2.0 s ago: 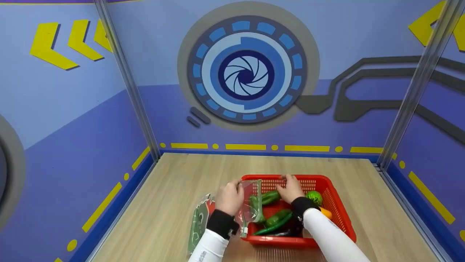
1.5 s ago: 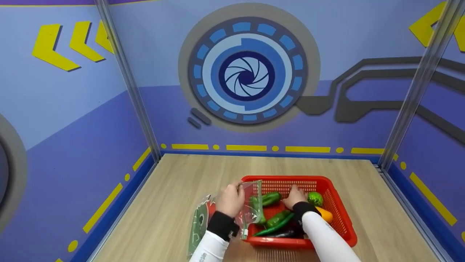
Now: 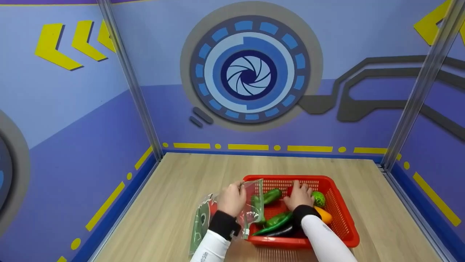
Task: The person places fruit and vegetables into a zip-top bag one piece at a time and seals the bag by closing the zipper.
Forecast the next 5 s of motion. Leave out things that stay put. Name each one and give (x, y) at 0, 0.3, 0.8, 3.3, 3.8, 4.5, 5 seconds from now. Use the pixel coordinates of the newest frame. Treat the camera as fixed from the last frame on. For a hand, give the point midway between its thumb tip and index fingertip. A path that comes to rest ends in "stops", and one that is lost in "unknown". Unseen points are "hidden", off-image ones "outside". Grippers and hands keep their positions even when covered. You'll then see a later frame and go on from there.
right hand: (292, 191) (298, 186) (291, 177) unknown

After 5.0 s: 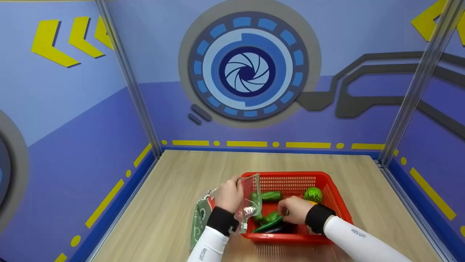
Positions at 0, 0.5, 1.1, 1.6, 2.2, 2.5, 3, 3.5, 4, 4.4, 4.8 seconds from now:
clear zip-top bag with green print: (223, 208) (223, 208) (223, 208) (223, 208) (222, 207) (222, 208) (221, 208) (219, 207) (225, 205) (220, 203) (211, 194)
red tomato: hidden hidden hidden hidden hidden hidden hidden hidden hidden (226, 189) (212, 186)
dark purple eggplant: (278, 228) (275, 228) (276, 224) (276, 197) (254, 200) (247, 200) hidden hidden hidden (228, 208) (216, 216)
long thin green chili: (270, 224) (264, 214) stops
left hand: (243, 181) (243, 182) (244, 182) (243, 182) (244, 181) (245, 180) (244, 180) (242, 179) (239, 176) (214, 165) (191, 154)
right hand: (284, 220) (283, 233) (291, 226) (283, 205) (257, 206) (244, 208) unknown

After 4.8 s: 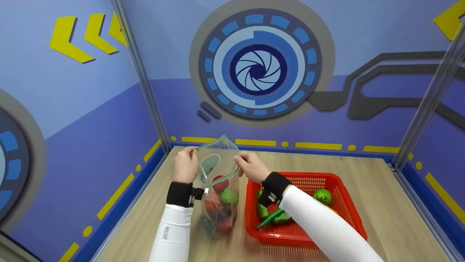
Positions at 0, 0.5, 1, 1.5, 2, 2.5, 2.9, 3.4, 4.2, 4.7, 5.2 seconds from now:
clear zip-top bag with green print: (219, 191) (219, 194) (237, 194) (238, 201) (238, 202) (237, 201) (237, 201) stops
yellow-orange mango: (328, 209) (328, 209) (328, 209) (328, 209) (328, 209) (312, 211) (311, 211) (311, 211) (299, 177) (259, 176) hidden
left hand: (200, 151) (206, 149) (241, 159) (254, 168) (253, 170) (251, 170) (252, 170) (251, 171) (252, 170) stops
right hand: (240, 166) (245, 169) (267, 182) (285, 187) (306, 202) (311, 210) (312, 215) (311, 215) (296, 180) (258, 182) unknown

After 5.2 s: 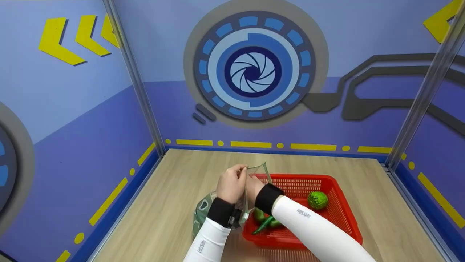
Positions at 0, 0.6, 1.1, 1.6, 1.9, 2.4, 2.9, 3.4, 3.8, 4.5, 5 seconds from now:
round bumpy green fruit: (318, 200) (318, 200) (318, 200) (318, 200) (318, 200) (314, 202) (310, 203) (310, 202) (307, 194) (266, 175) hidden

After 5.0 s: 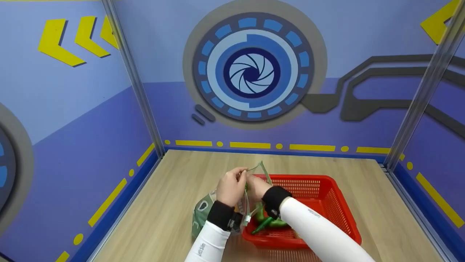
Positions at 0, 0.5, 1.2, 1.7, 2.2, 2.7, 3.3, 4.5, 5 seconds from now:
cream-white garlic bulb: (308, 232) (308, 232) (308, 232) (308, 232) (308, 232) (304, 232) (304, 229) (254, 181) hidden
right hand: (244, 189) (243, 187) (252, 183) (275, 182) (289, 210) (294, 230) (300, 228) (250, 184) (232, 205)

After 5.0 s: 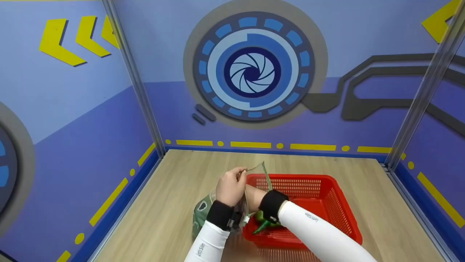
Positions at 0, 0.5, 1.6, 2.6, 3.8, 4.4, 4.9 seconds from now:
long thin green chili: (263, 226) (263, 226) (263, 226) (271, 219) (279, 181) (255, 194) hidden

